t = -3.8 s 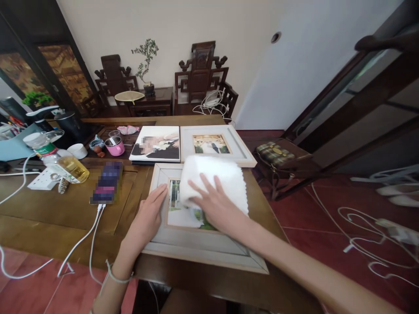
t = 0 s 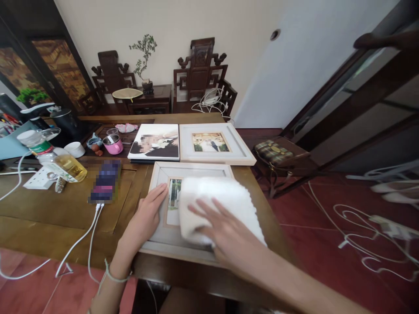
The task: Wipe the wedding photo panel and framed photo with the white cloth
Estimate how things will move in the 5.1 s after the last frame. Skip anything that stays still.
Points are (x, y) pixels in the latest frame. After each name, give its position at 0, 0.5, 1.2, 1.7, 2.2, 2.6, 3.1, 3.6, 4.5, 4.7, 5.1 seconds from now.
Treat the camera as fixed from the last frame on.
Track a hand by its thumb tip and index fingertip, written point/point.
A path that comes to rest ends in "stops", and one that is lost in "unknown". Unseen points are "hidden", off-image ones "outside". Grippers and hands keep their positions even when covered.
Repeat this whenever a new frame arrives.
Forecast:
white cloth: (219, 212) (209, 199) (233, 169) (275, 253) (245, 182) (233, 239) (274, 242) (207, 210) (213, 215) (205, 156) (178, 164)
left hand: (152, 209)/(171, 189) (152, 208)/(170, 188) (154, 206)/(170, 189) (153, 207)/(169, 189) (153, 206)/(171, 189) (154, 206)/(171, 189) (153, 208)/(170, 189) (159, 204)/(169, 187) (161, 203)/(167, 186) (156, 207)/(168, 190) (151, 210)/(169, 189)
right hand: (218, 236)/(193, 230) (210, 221)/(184, 216) (233, 182)/(209, 182) (262, 277)/(238, 273) (252, 208)/(219, 200) (210, 276)/(203, 272) (256, 271)/(241, 279) (214, 233)/(183, 228) (245, 227)/(210, 243) (219, 166)/(188, 162) (181, 182)/(163, 180)

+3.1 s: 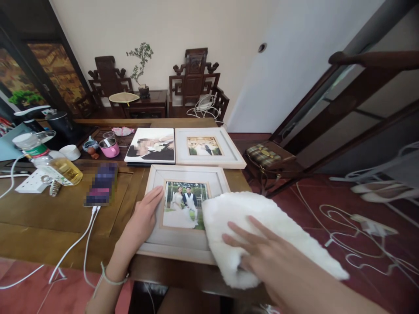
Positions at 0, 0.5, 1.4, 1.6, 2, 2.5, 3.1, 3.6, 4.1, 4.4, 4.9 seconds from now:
white cloth: (262, 239) (201, 211) (207, 215) (199, 160) (174, 167) (226, 174) (213, 174) (225, 199) (232, 206) (231, 214) (228, 205)
left hand: (150, 210)/(167, 191) (156, 206)/(165, 189) (158, 205)/(163, 188) (153, 209)/(165, 192) (148, 212)/(165, 192) (150, 207)/(167, 196) (150, 208)/(165, 189) (151, 206)/(165, 189) (151, 206)/(164, 190) (154, 206)/(165, 188) (155, 205)/(165, 187)
right hand: (247, 267)/(234, 275) (208, 232)/(179, 228) (235, 225)/(204, 241) (211, 169)/(184, 166) (177, 184)/(159, 183) (240, 190)/(212, 188) (218, 194)/(198, 189) (235, 225)/(204, 214) (232, 233)/(208, 225) (241, 244)/(208, 231) (230, 235)/(206, 228)

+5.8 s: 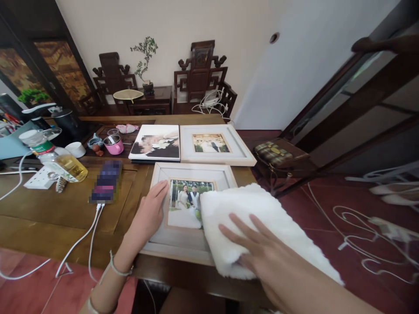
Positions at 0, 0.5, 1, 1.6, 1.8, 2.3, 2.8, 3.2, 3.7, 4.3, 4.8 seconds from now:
white cloth: (257, 234) (233, 227) (212, 225) (211, 188) (225, 230) (235, 175) (260, 205) (243, 185) (246, 201) (236, 176) (183, 168)
right hand: (247, 268)/(230, 267) (222, 258)/(212, 263) (208, 255)/(198, 261) (203, 211)/(191, 209) (213, 260)/(202, 253) (233, 197)/(212, 188) (285, 209)/(260, 216) (251, 210)/(225, 206) (252, 227)/(224, 215) (231, 190)/(210, 182) (176, 181)/(166, 183)

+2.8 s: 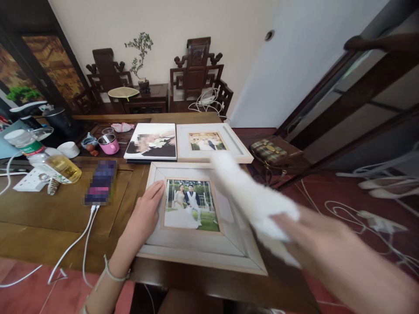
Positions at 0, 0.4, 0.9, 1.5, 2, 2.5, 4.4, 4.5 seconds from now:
white cloth: (257, 205) (239, 184) (243, 200) (232, 175) (179, 168) (196, 167) (270, 235) (284, 218)
left hand: (149, 207)/(167, 185) (150, 205)/(167, 185) (150, 207)/(168, 186) (149, 206)/(167, 186) (150, 207)/(169, 187) (158, 199)/(163, 178) (152, 206)/(167, 186) (153, 205)/(166, 186)
right hand: (282, 208)/(257, 216) (247, 210)/(222, 205) (249, 227)/(220, 215) (227, 190)/(206, 181) (172, 181)/(162, 183) (195, 181)/(175, 175) (288, 247)/(281, 273) (309, 218)/(286, 233)

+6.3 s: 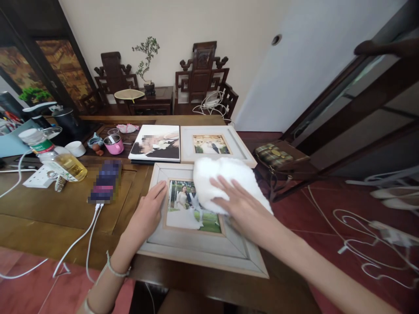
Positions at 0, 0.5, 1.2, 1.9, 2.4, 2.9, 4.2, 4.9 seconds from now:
white cloth: (229, 186) (227, 253) (231, 205) (216, 176) (201, 241) (200, 201) (237, 176) (217, 172)
left hand: (153, 206)/(170, 187) (153, 205)/(169, 186) (153, 206)/(170, 186) (153, 206)/(170, 186) (156, 205)/(169, 186) (156, 204)/(169, 185) (155, 205)/(170, 187) (160, 201)/(170, 187)
right hand: (236, 210)/(210, 200) (229, 283)/(203, 280) (223, 230)/(205, 226) (216, 198)/(195, 191) (200, 278)/(181, 275) (198, 234)/(177, 226) (258, 194)/(225, 180) (228, 185)/(204, 188)

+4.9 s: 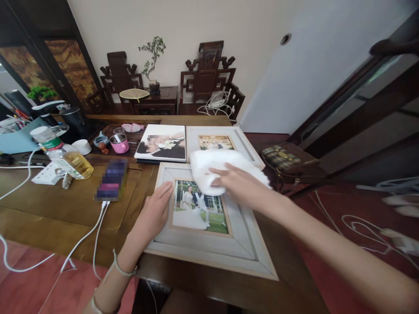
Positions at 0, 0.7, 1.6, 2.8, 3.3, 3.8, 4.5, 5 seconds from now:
white cloth: (226, 173) (265, 218) hidden (276, 227) (226, 170) (235, 192) (251, 236) (234, 171)
right hand: (237, 186)/(212, 189) (277, 249)/(238, 236) unknown

